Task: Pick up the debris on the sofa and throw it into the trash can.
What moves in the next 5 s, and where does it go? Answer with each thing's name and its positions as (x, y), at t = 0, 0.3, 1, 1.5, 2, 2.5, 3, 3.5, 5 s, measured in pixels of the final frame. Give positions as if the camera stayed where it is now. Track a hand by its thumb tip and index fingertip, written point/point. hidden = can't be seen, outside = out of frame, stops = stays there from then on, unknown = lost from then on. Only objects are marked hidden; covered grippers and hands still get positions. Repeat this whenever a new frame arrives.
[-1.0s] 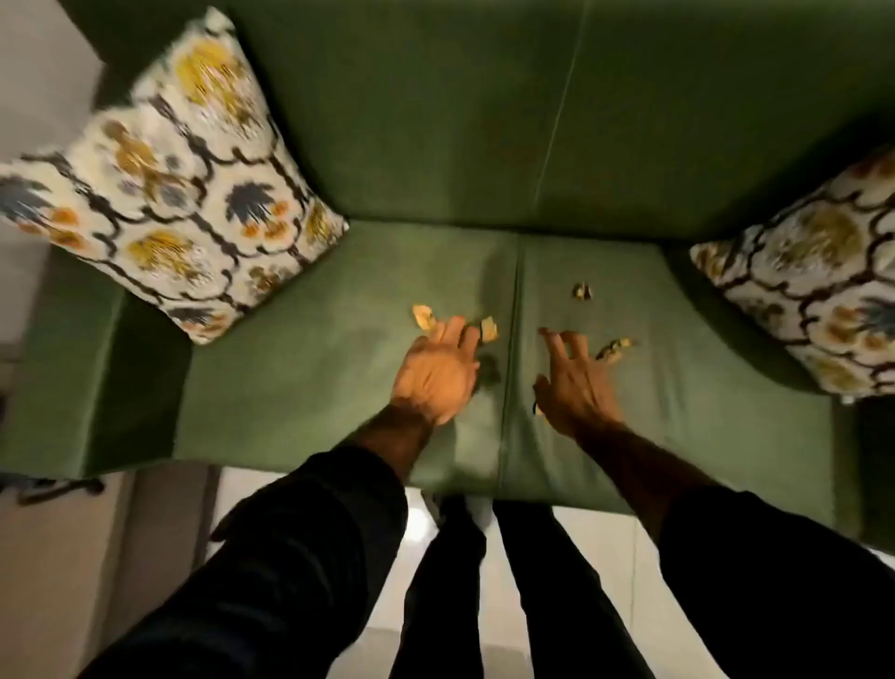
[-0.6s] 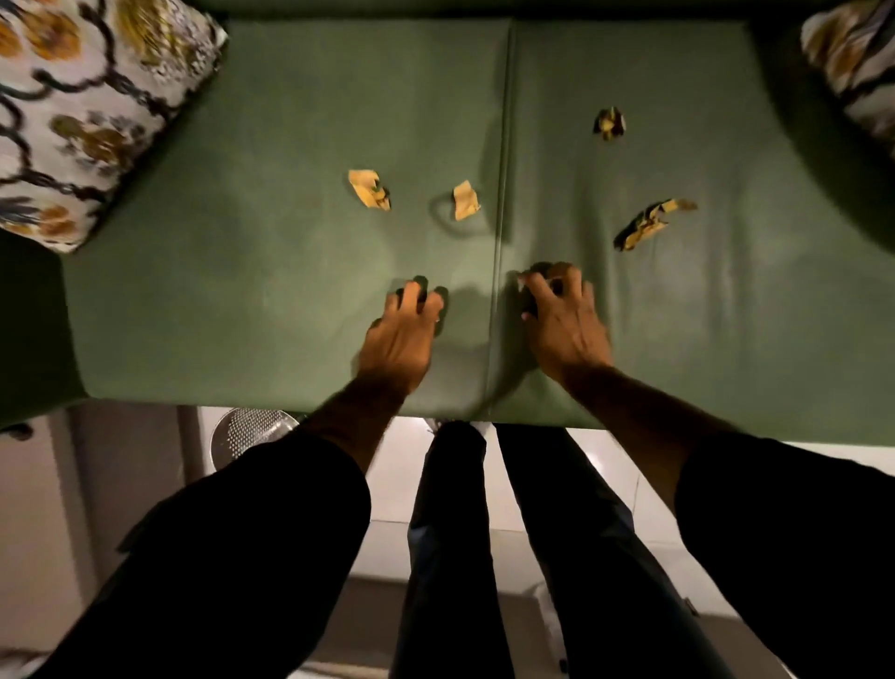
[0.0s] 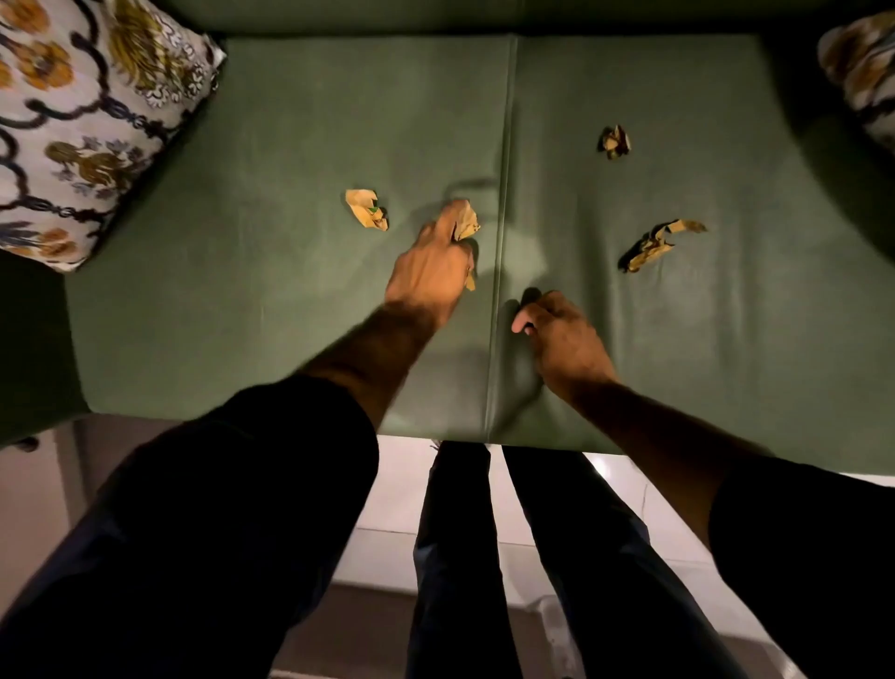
small yellow paper scrap: (466, 221) (472, 239) hidden hidden hidden hidden hidden hidden hidden
left hand: (459, 264)/(472, 239) (444, 250)/(463, 232) (270, 486)/(279, 483) (223, 484)/(227, 475) (286, 400)/(295, 389) (397, 225)/(394, 194) (434, 265)/(444, 243) (391, 407)/(401, 392) (63, 335)/(5, 320)
right hand: (538, 333)/(520, 328) (531, 333)/(517, 331) (305, 468)/(298, 473) (249, 471)/(252, 445) (362, 399)/(343, 377) (633, 263)/(645, 230) (610, 184)/(598, 158) (469, 338)/(457, 339) (118, 269)/(125, 187)

